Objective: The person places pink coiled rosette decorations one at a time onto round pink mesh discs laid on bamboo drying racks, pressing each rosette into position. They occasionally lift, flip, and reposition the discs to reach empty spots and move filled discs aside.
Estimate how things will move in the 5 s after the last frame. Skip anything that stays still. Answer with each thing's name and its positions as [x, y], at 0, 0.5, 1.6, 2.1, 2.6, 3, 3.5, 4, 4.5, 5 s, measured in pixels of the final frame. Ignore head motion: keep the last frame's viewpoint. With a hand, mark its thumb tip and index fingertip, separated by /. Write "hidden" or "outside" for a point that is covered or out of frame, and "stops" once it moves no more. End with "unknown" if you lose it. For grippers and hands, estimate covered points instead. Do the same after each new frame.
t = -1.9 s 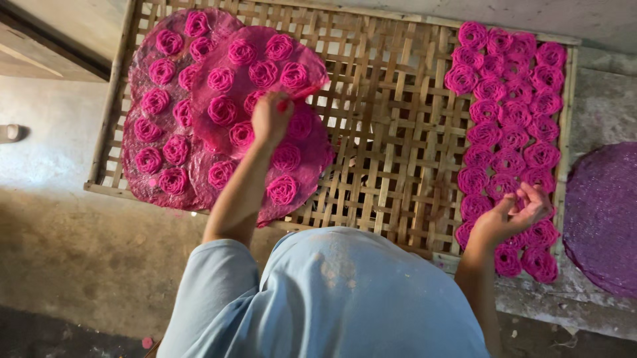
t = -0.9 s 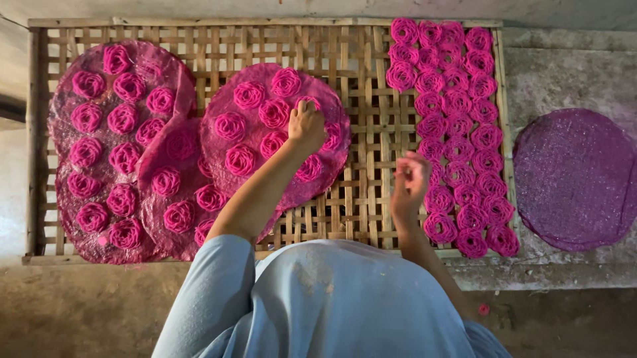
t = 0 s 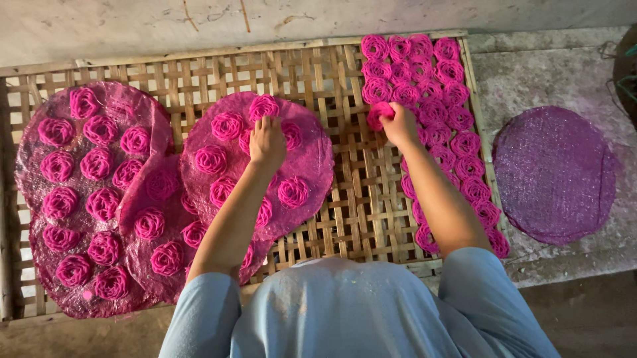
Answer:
pink coiled rosette: [289, 135] [297, 131] [384, 144] [378, 135] stops
pink coiled rosette: [264, 108] [264, 108] [271, 107] [352, 169] [384, 160] [380, 156] stops
pink coiled rosette: [293, 192] [293, 192] [293, 192] [293, 192] [293, 192] [344, 202] [387, 182] [381, 179] stops
pink coiled rosette: [264, 171] [264, 171] [264, 171] [264, 171] [264, 171] [264, 171] [264, 171] [313, 181] [383, 204] [385, 203]
pink coiled rosette: [262, 212] [262, 212] [262, 212] [262, 212] [262, 212] [262, 212] [262, 212] [262, 212] [262, 212] [286, 210]
left hand: [283, 137]/[277, 121] [303, 137]/[299, 124] [272, 98]/[266, 96] [335, 183]/[333, 167] [292, 185]/[289, 175] [339, 209]/[340, 202] [270, 171]/[258, 162] [317, 199]/[312, 178] [265, 200]/[259, 183] [294, 213]/[295, 206]
right hand: [378, 112]/[382, 102] [350, 139]/[344, 140] [390, 136]/[397, 125] [357, 164]/[354, 161] [384, 169]/[395, 154] [357, 197]/[347, 197] [391, 189]/[396, 177] [341, 192]/[330, 192] [388, 209]/[392, 197] [366, 217]/[370, 207]

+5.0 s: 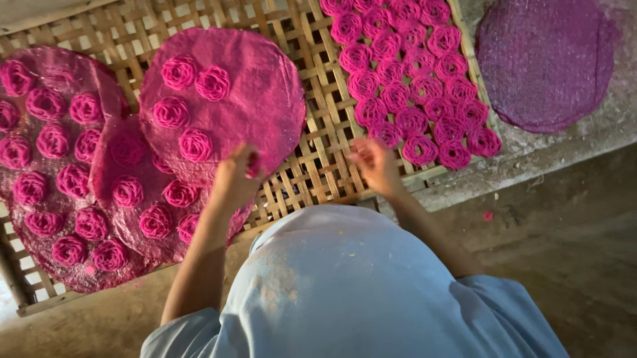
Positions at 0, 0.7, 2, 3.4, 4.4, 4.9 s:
pink coiled rosette: [253, 165] [382, 159] [328, 169] stops
pink coiled rosette: [212, 83] [212, 83] [208, 39] outside stops
pink coiled rosette: [178, 72] [178, 72] [178, 72] [252, 2] [244, 8] [244, 8]
pink coiled rosette: [170, 111] [170, 111] [170, 111] [170, 111] [257, 37] [250, 37]
left hand: [264, 166]/[263, 159] [304, 175]/[305, 159] [184, 53]/[155, 45] [125, 117]/[110, 103] [155, 156]/[140, 137] [163, 143]/[156, 143]
right hand: [351, 155]/[354, 143] [391, 154]/[391, 141] [198, 27]/[196, 27] outside [241, 29]/[237, 21] [224, 65]/[216, 62]

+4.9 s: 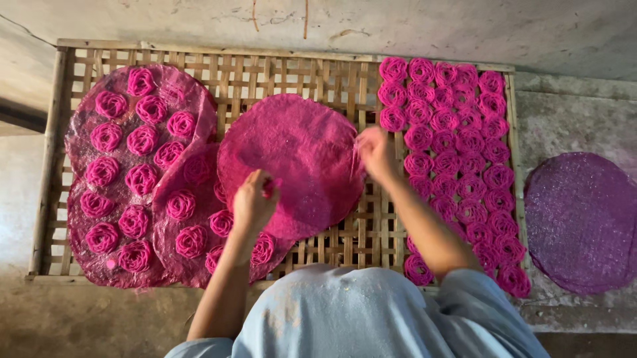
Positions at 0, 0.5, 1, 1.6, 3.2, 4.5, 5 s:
pink mesh disc: [291, 166] [291, 166] [292, 169] [277, 167] [569, 223] stops
pink coiled rosette: [271, 186] [381, 146] [389, 143] [380, 137] stops
pink coiled rosette: hidden hidden hidden [338, 140] [338, 140] [376, 159] [375, 161]
pink coiled rosette: hidden hidden hidden [339, 175] [339, 175] [339, 175] [357, 190]
left hand: [279, 185]/[272, 184] [320, 225]/[311, 197] [302, 216]/[303, 212] [266, 189]/[273, 179] [325, 142]/[328, 126] [327, 165]/[331, 153] [346, 187]/[340, 171]
right hand: [364, 139]/[359, 135] [388, 141]/[385, 135] [384, 149]/[395, 136] [296, 190]/[294, 193] unknown

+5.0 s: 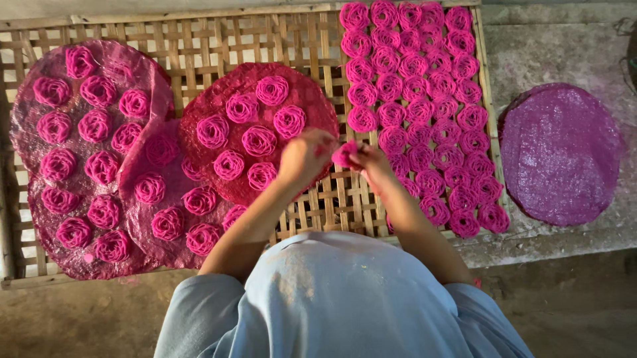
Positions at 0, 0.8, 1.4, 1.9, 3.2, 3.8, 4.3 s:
pink coiled rosette: [345, 154] [360, 146] stops
pink coiled rosette: [290, 121] [339, 149] [361, 175] [360, 174] [354, 178] stops
pink coiled rosette: [301, 168] [301, 168] [301, 168] [299, 166] [358, 203] stops
pink coiled rosette: [259, 140] [259, 140] [259, 140] [259, 140] [351, 221] [356, 226] [355, 229]
pink coiled rosette: [262, 176] [262, 176] [262, 176] [262, 176] [262, 176] [259, 184] [334, 102]
left hand: [333, 151]/[325, 136] [331, 156]/[329, 130] [292, 164]/[290, 153] [302, 173]/[304, 158] [310, 210]/[309, 184] [261, 191]/[260, 182] [247, 169]/[243, 160]
right hand: [352, 147]/[346, 146] [351, 142]/[342, 144] [366, 173]/[368, 159] [358, 175]/[358, 164] [361, 221]/[354, 210] [343, 227]/[348, 212] [324, 98]/[325, 96]

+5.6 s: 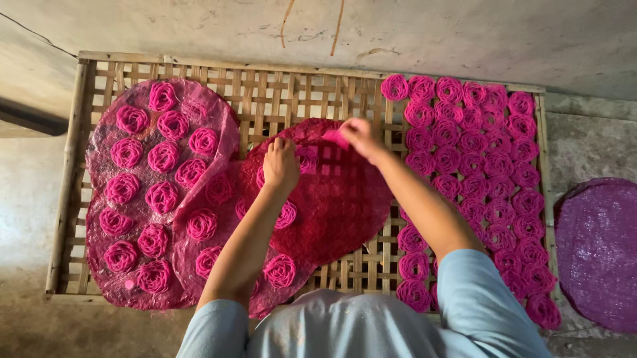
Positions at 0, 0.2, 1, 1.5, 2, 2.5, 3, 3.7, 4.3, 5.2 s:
red mesh disc: [315, 192] [315, 192] [315, 192] [315, 192] [312, 187] [260, 182] [262, 178] [287, 181] [265, 178] [258, 183]
pink coiled rosette: [336, 137] [355, 124] [372, 113] stops
pink coiled rosette: [304, 159] [304, 159] [341, 153] [383, 135] [364, 139] stops
pink coiled rosette: [262, 177] [262, 177] [262, 177] [262, 177] [250, 175] [365, 160] [359, 164] stops
pink coiled rosette: [285, 214] [285, 214] [285, 214] [285, 214] [285, 214] [285, 214] hidden hidden hidden [348, 207]
left hand: [298, 158]/[291, 144] [297, 155]/[288, 143] [335, 156]/[330, 144] [247, 189]/[232, 173] [252, 191]/[251, 185] [188, 202]/[189, 198] [216, 218]/[216, 211] [238, 212]/[238, 206] [210, 217]/[213, 198] [198, 209]/[191, 200]
right hand: [338, 131]/[338, 130] [359, 111]/[363, 104] [349, 141]/[340, 144] [387, 134]/[390, 115] [268, 186]/[273, 174] [361, 154]/[367, 147] [320, 179]/[319, 174] [267, 213]/[267, 206] [285, 216]/[276, 201] [334, 215]/[343, 215]

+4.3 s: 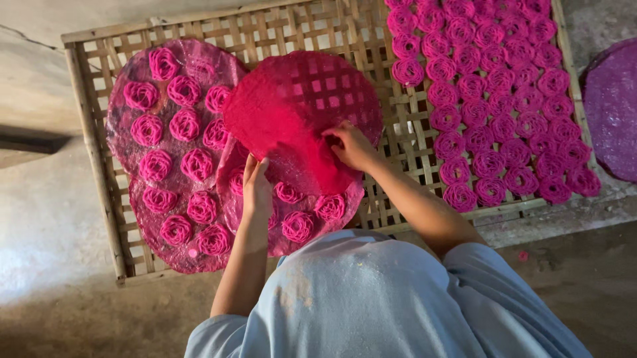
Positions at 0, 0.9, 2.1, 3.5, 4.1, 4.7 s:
red mesh disc: [303, 117] [297, 122] [600, 114] stops
pink coiled rosette: hidden [387, 131] [409, 95] [382, 86] stops
pink coiled rosette: hidden hidden [327, 206] [327, 206] [304, 144] [377, 136]
left hand: [267, 160]/[263, 143] [253, 155]/[243, 149] [241, 173]/[229, 163] [318, 163]/[306, 152] [315, 135]/[303, 127] [252, 129]/[232, 113]
right hand: [335, 147]/[324, 133] [390, 127]/[399, 124] [406, 94]/[413, 78] unknown

